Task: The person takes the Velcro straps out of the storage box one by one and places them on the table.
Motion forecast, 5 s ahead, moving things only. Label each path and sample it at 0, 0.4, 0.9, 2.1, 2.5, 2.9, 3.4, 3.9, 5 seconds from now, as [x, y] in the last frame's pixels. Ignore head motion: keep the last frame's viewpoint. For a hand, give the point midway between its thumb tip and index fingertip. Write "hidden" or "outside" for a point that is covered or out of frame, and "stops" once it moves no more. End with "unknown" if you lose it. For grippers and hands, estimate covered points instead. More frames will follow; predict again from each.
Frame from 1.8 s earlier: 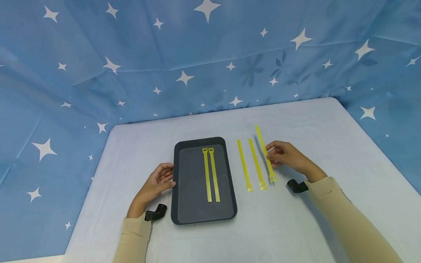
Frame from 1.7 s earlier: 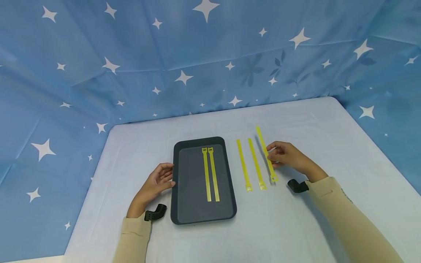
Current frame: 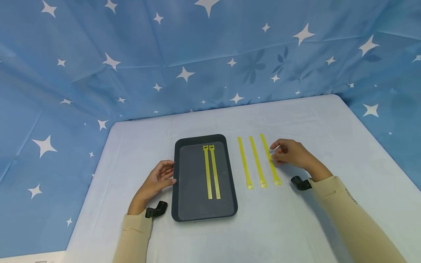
right hand: [275, 154] [269, 150] [258, 150] [238, 153] [230, 154] [224, 156] [219, 157] [213, 157] [209, 166]

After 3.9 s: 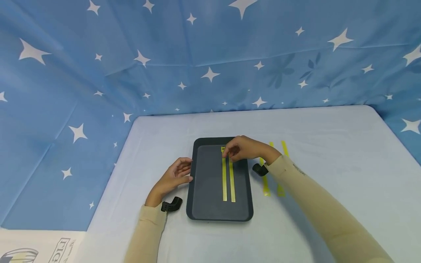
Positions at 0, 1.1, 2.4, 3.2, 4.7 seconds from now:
yellow Velcro strap: [224, 174] [223, 174] [217, 151] [247, 135] [299, 163]
right hand: [231, 160] [226, 167] [227, 151] [251, 141] [302, 161]

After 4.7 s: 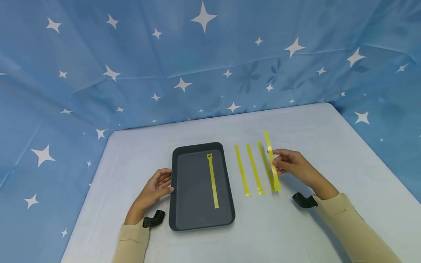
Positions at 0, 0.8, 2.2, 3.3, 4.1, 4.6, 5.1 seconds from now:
right hand: [275, 158] [279, 161] [273, 156] [240, 165] [224, 169] [218, 170] [213, 171]

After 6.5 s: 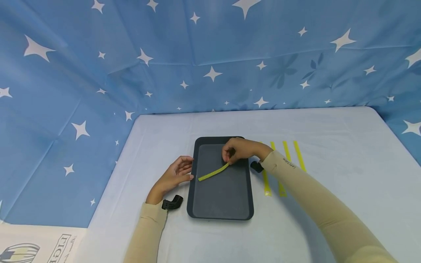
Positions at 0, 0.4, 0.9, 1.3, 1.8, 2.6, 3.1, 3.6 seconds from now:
yellow Velcro strap: [221, 169] [215, 154] [225, 142] [239, 143] [259, 145] [290, 149] [308, 155] hidden
right hand: [231, 164] [226, 151] [231, 148] [242, 146] [262, 147] [294, 150] [311, 157] unknown

